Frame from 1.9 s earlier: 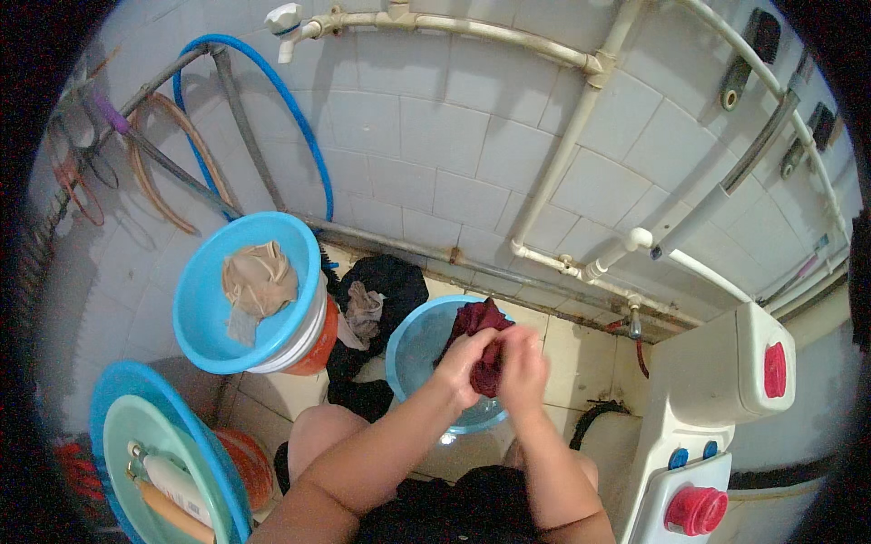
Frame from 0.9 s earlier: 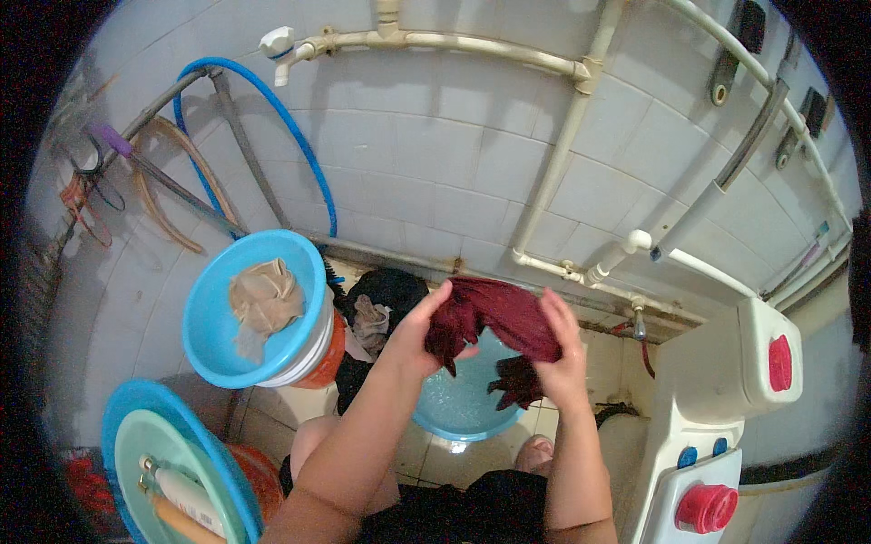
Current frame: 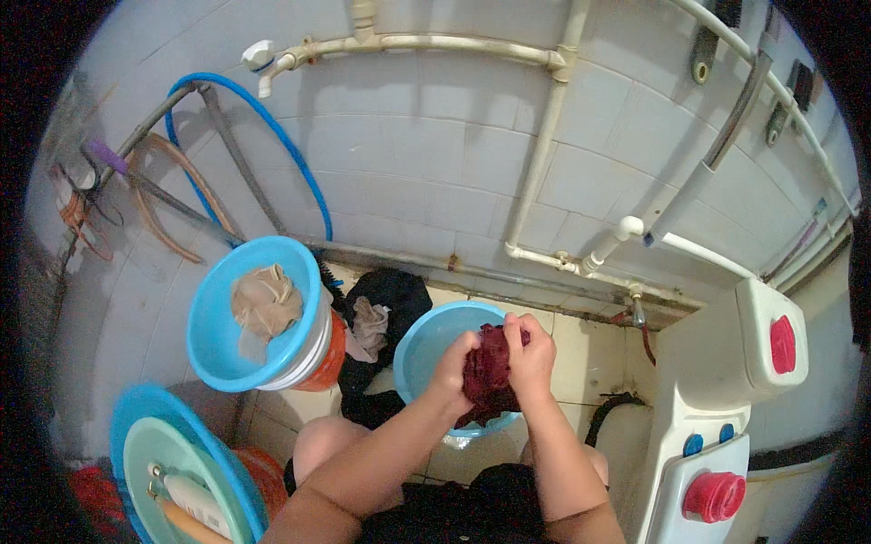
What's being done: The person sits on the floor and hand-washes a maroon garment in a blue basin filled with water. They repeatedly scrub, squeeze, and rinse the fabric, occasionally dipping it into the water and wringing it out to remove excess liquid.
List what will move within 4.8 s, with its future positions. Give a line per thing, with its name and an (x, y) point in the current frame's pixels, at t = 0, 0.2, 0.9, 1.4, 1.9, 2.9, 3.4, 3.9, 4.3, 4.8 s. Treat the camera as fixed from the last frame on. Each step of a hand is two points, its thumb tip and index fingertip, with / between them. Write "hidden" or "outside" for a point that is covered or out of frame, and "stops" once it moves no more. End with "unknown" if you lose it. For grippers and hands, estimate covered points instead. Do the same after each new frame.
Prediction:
maroon garment: (490, 370) (469, 339) (496, 347) (462, 347) (502, 392) (489, 391) (471, 327) (531, 343) (501, 359) (478, 345)
left hand: (477, 334)/(489, 335) (434, 298)/(463, 295) (425, 288)/(441, 296) (453, 292)/(469, 305) (478, 314)/(488, 319) (480, 310)/(494, 318) (442, 288)/(455, 289) (498, 329)/(511, 339) (439, 290)/(484, 292) (459, 305)/(473, 315)
right hand: (507, 322)/(509, 333) (494, 343)/(492, 335) (540, 327)/(546, 303) (432, 390)/(452, 354) (542, 311)/(539, 309) (524, 319)/(519, 319) (523, 322)/(518, 319) (551, 316)/(534, 306) (543, 372)/(505, 346) (500, 359)/(513, 355)

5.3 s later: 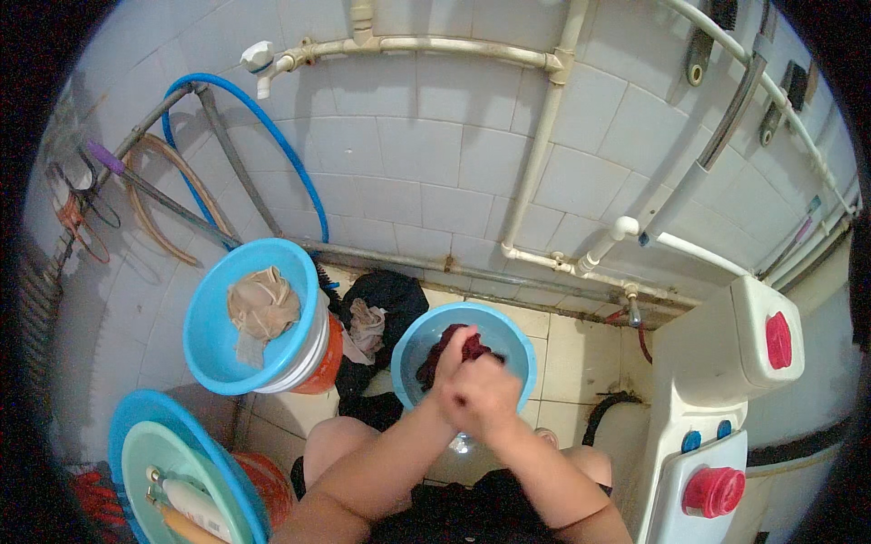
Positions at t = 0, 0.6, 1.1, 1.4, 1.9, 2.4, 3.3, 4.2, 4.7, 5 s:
maroon garment: (464, 348) (499, 346) (491, 359) (465, 347) (512, 344) (462, 350) (484, 356) (475, 348) (455, 366) (478, 366)
left hand: (474, 334)/(485, 343) (468, 324)/(498, 330) (493, 335)/(506, 344) (485, 339)/(496, 344) (472, 331)/(500, 338) (485, 335)/(493, 345) (484, 333)/(490, 328) (461, 321)/(468, 316) (486, 338)/(497, 348) (488, 329)/(495, 340)
right hand: (459, 371)/(468, 373) (538, 319)/(536, 321) (493, 347)/(503, 361) (477, 365)/(488, 370) (544, 320)/(549, 308) (466, 381)/(479, 387) (511, 340)/(518, 360) (481, 357)/(510, 327) (482, 358)/(492, 363) (500, 352)/(501, 350)

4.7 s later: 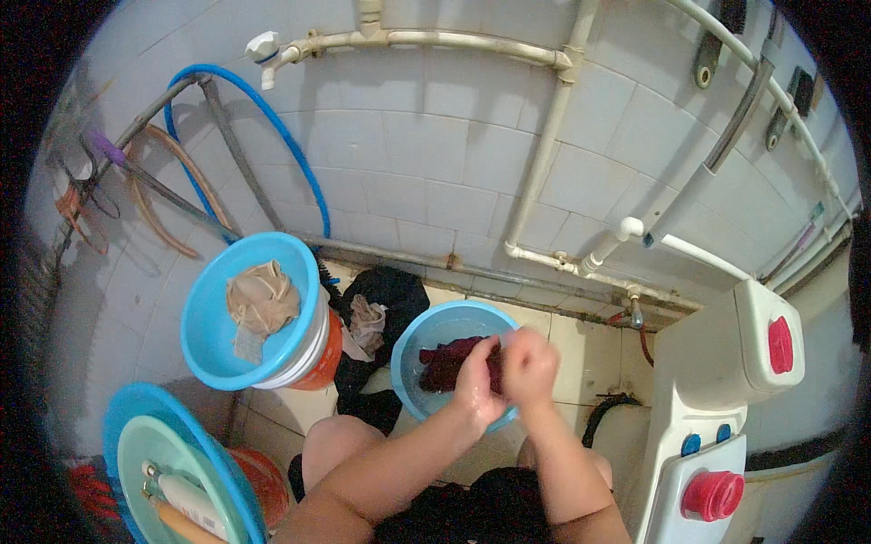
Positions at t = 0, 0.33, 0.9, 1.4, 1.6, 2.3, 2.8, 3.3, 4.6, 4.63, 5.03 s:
maroon garment: (460, 363) (483, 364) (535, 371) (479, 338) (474, 328) (474, 352) (491, 373) (445, 342) (495, 372) (497, 373) (477, 363)
left hand: (492, 336)/(503, 347) (494, 327)/(501, 339) (536, 428)/(547, 407) (466, 300)/(478, 276) (433, 276)/(451, 271) (466, 295)/(476, 311) (455, 293)/(472, 310) (392, 261)/(417, 269) (477, 311)/(490, 329) (477, 307)/(494, 326) (474, 299)/(484, 323)
right hand: (488, 356)/(498, 362) (506, 350)/(507, 349) (542, 325)/(539, 301) (500, 368)/(503, 341) (512, 350)/(515, 326) (451, 383)/(469, 359) (534, 315)/(524, 302) (482, 399)/(471, 368) (522, 315)/(527, 314) (530, 312)/(532, 310) (477, 394)/(471, 330)

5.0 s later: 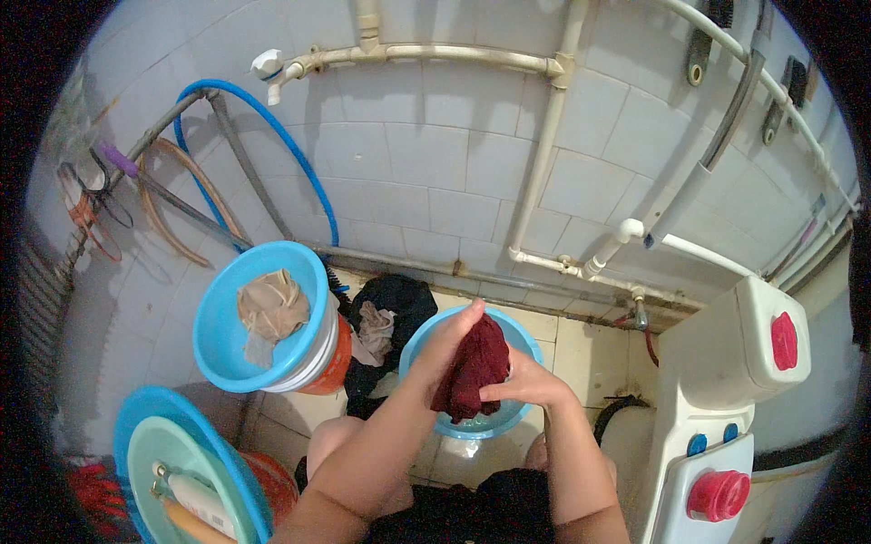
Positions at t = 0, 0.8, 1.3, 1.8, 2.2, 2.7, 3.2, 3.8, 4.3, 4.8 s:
maroon garment: (476, 366) (534, 334) (462, 337) (482, 340) (471, 334) (524, 349) (470, 351) (449, 366) (492, 369) (522, 353)
left hand: (472, 304)/(482, 327) (487, 340)/(492, 327) (456, 293)/(469, 289) (476, 332)/(492, 332) (448, 303)/(455, 285) (473, 323)/(507, 346) (411, 286)/(428, 285) (480, 337)/(493, 341) (468, 334)/(488, 334) (488, 338)/(528, 361)
right hand: (476, 396)/(471, 334) (577, 324)/(596, 281) (454, 384)/(451, 360) (475, 350)/(484, 358) (529, 324)/(519, 326) (538, 336)/(518, 322) (523, 352)/(492, 345) (479, 357)/(484, 360) (511, 329)/(517, 328) (535, 335)/(547, 317)

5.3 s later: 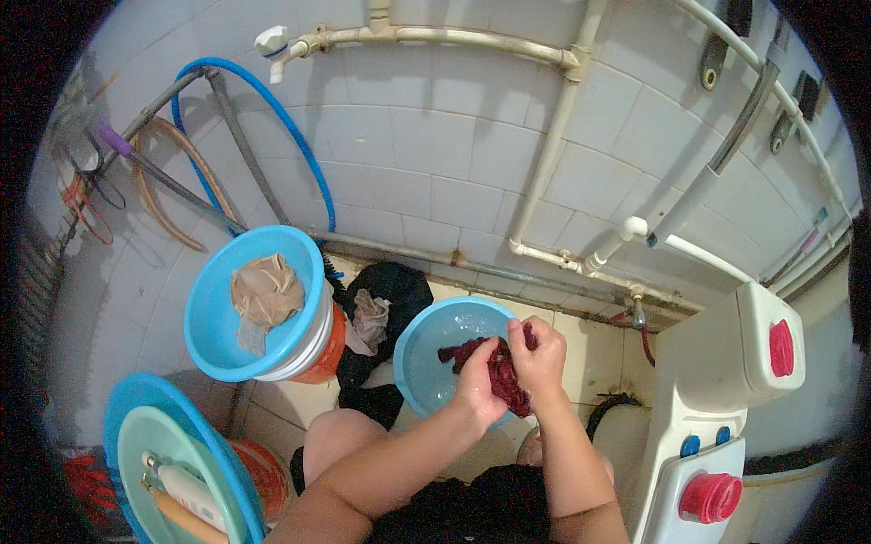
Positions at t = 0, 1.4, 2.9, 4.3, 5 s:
maroon garment: (501, 370) (470, 345) (483, 359) (491, 354) (512, 339)
left hand: (492, 335)/(505, 342) (474, 331)/(486, 338) (482, 312)/(484, 314) (488, 305)/(491, 306) (461, 306)/(478, 301)
right hand: (497, 339)/(511, 351) (467, 370)/(476, 378) (472, 393)/(478, 378) (533, 334)/(537, 300) (570, 319)/(556, 310)

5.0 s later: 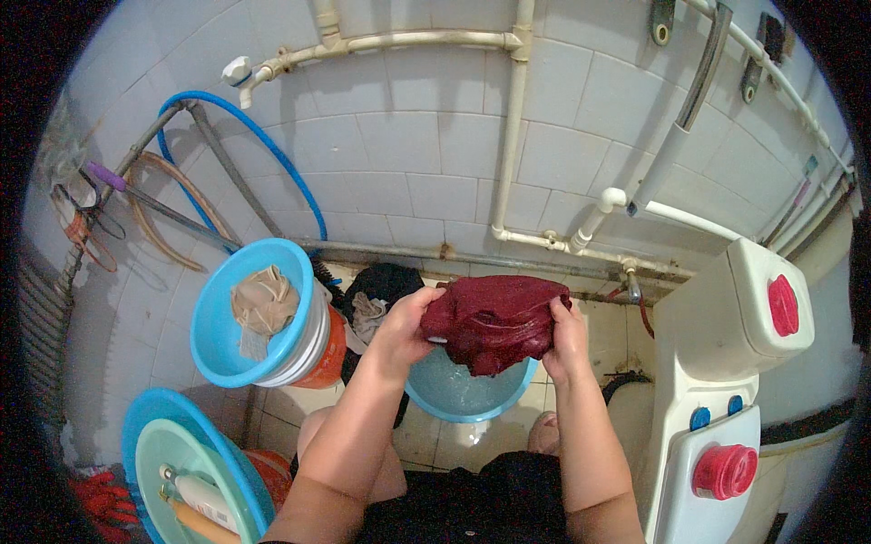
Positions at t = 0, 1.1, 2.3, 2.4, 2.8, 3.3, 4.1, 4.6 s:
maroon garment: (497, 321) (462, 329) (504, 378) (493, 378) (470, 349) (465, 365) (470, 376) (468, 308)
left hand: (441, 293)/(458, 287) (433, 274)/(442, 284) (468, 386)/(469, 370) (452, 375)/(451, 363) (440, 314)/(434, 298) (454, 379)/(457, 355) (453, 351)/(459, 346) (451, 284)/(463, 262)
right hand: (554, 296)/(540, 289) (490, 329)/(512, 285) (532, 349)/(528, 349) (523, 349)/(520, 348) (505, 334)/(503, 315) (486, 384)/(476, 354) (502, 369)/(497, 359) (525, 307)/(520, 294)

